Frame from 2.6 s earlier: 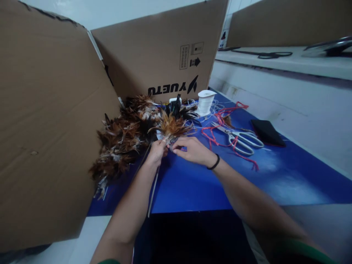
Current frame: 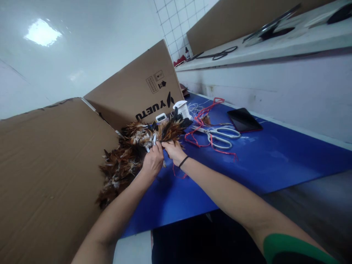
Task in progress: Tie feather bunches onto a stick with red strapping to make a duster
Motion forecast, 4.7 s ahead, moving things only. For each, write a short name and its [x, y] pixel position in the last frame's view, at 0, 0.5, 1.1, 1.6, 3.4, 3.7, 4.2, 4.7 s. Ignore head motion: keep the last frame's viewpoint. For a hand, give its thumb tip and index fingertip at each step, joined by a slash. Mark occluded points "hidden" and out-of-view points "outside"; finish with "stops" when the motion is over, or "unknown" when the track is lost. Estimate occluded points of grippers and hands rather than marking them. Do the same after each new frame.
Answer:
brown and black feather duster on a stick: [170, 132] [174, 128] [172, 119] [169, 123] [155, 135] [156, 136] [154, 140] [153, 142]
left hand: [157, 151]/[158, 142] [164, 146]/[165, 137] [165, 136]/[165, 136] [160, 140]/[160, 141] [157, 149]/[159, 155] [157, 151]/[160, 155] [156, 152]/[159, 155] [154, 154]/[158, 156]
right hand: [162, 143]/[164, 146] [166, 135]/[170, 142] [167, 130]/[173, 140] [164, 134]/[171, 143] [158, 147]/[167, 152] [155, 150]/[163, 155] [154, 152]/[161, 157] [153, 154]/[160, 158]

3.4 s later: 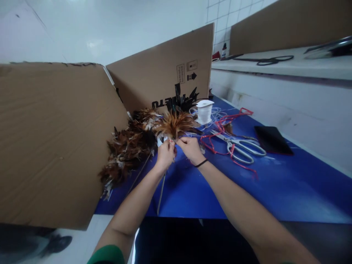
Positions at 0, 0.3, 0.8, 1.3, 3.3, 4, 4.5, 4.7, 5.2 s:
brown and black feather duster on a stick: [175, 126] [176, 127] [173, 131] [171, 133] [182, 125] [185, 118] [182, 118] [181, 120] [188, 121]
left hand: [174, 141]/[174, 147] [173, 143]/[175, 148] [171, 144]/[174, 148] [167, 146]/[172, 148] [175, 141]/[177, 145] [176, 136]/[179, 141] [178, 136]/[180, 144] [175, 138]/[178, 146] [174, 142]/[174, 144]
right hand: [176, 139]/[184, 147] [172, 141]/[178, 149] [170, 143]/[175, 150] [168, 145]/[172, 150] [175, 137]/[180, 144] [180, 134]/[187, 142] [177, 135]/[180, 143] [175, 138]/[179, 144] [175, 138]/[182, 148]

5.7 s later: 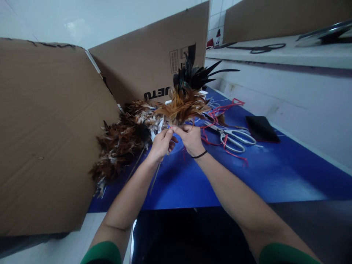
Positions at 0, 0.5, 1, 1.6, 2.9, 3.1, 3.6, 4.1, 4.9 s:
brown and black feather duster on a stick: [182, 107] [177, 113] [179, 116] [177, 110] [176, 107] [177, 108] [180, 104] [177, 108] [185, 103]
left hand: [171, 129]/[176, 135] [171, 130]/[170, 140] [169, 136]/[172, 135] [175, 130]/[175, 137] [169, 134]/[172, 133] [168, 136]/[170, 131] [170, 134]/[175, 134] [169, 135]/[173, 144] [172, 135]/[176, 129]

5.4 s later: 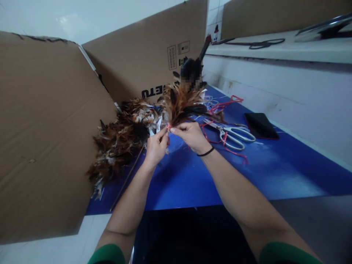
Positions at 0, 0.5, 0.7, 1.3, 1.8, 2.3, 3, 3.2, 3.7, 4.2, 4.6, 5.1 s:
brown and black feather duster on a stick: [179, 105] [180, 103] [181, 100] [175, 104] [178, 106] [176, 102] [177, 101] [176, 101] [176, 98] [176, 101] [174, 102] [173, 102]
left hand: [170, 132]/[172, 127] [167, 136]/[170, 126] [170, 136]/[172, 126] [171, 133]/[173, 137] [175, 134]/[173, 136] [175, 134]/[175, 139] [175, 136]/[177, 139] [175, 136]/[175, 138] [173, 134]/[176, 138] [172, 135]/[172, 138] [173, 135]/[166, 134] [171, 136]/[168, 129]
right hand: [170, 130]/[171, 133] [170, 128]/[179, 136] [172, 128]/[176, 134] [170, 130]/[170, 133] [170, 129]/[173, 136] [171, 125]/[173, 134] [171, 125]/[175, 133] [171, 127]/[173, 132] [171, 127]/[174, 134] [170, 129]/[171, 134] stops

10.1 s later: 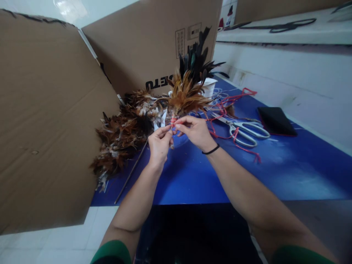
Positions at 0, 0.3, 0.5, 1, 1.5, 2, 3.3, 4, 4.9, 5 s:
right hand: [174, 126]/[175, 125] [176, 127]/[174, 127] [178, 128]/[175, 130] [179, 129]/[178, 130] [177, 128]/[175, 127] [175, 129]/[173, 126] [174, 127]/[174, 127] [175, 130]/[176, 132] stops

